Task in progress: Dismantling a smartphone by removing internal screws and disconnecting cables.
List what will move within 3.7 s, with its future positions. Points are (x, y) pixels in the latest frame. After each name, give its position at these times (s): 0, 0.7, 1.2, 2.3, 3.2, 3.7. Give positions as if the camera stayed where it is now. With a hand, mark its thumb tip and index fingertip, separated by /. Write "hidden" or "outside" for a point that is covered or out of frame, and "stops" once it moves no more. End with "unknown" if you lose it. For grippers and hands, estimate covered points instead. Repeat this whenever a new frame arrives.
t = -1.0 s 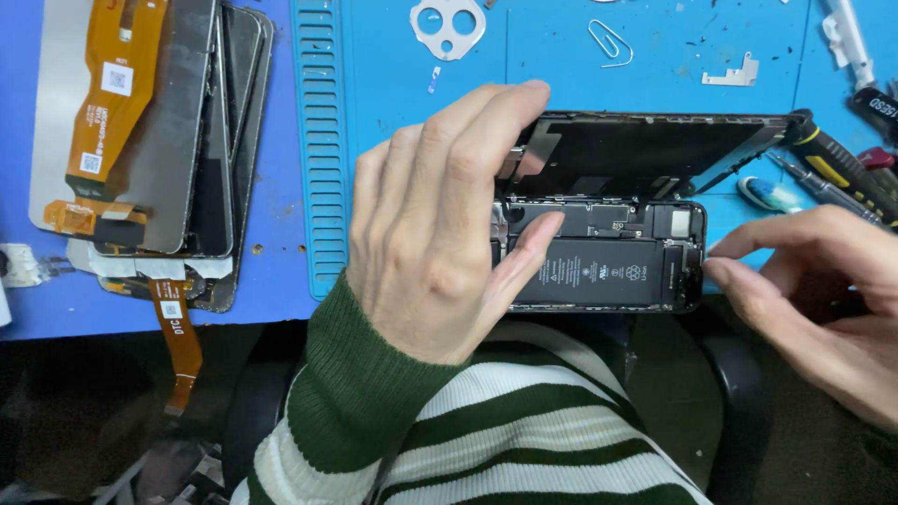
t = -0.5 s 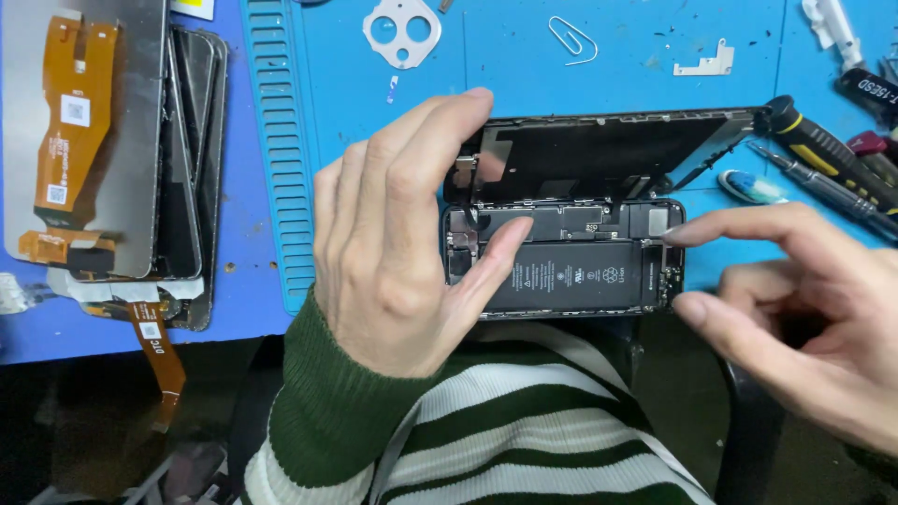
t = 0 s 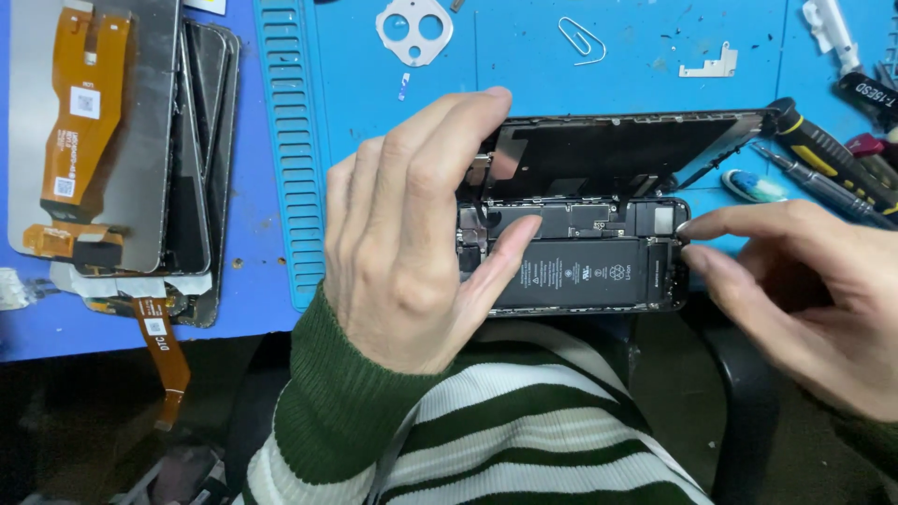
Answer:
left hand: (531, 189)/(490, 113) (527, 192)/(497, 105) (524, 200)/(501, 102) (532, 209)/(499, 96) (552, 219)/(502, 105) (470, 172)/(505, 100)
right hand: (697, 268)/(683, 233) (640, 230)/(674, 207) (636, 247)/(657, 226) (730, 239)/(745, 212) (730, 142)/(791, 58) (747, 141)/(791, 62)

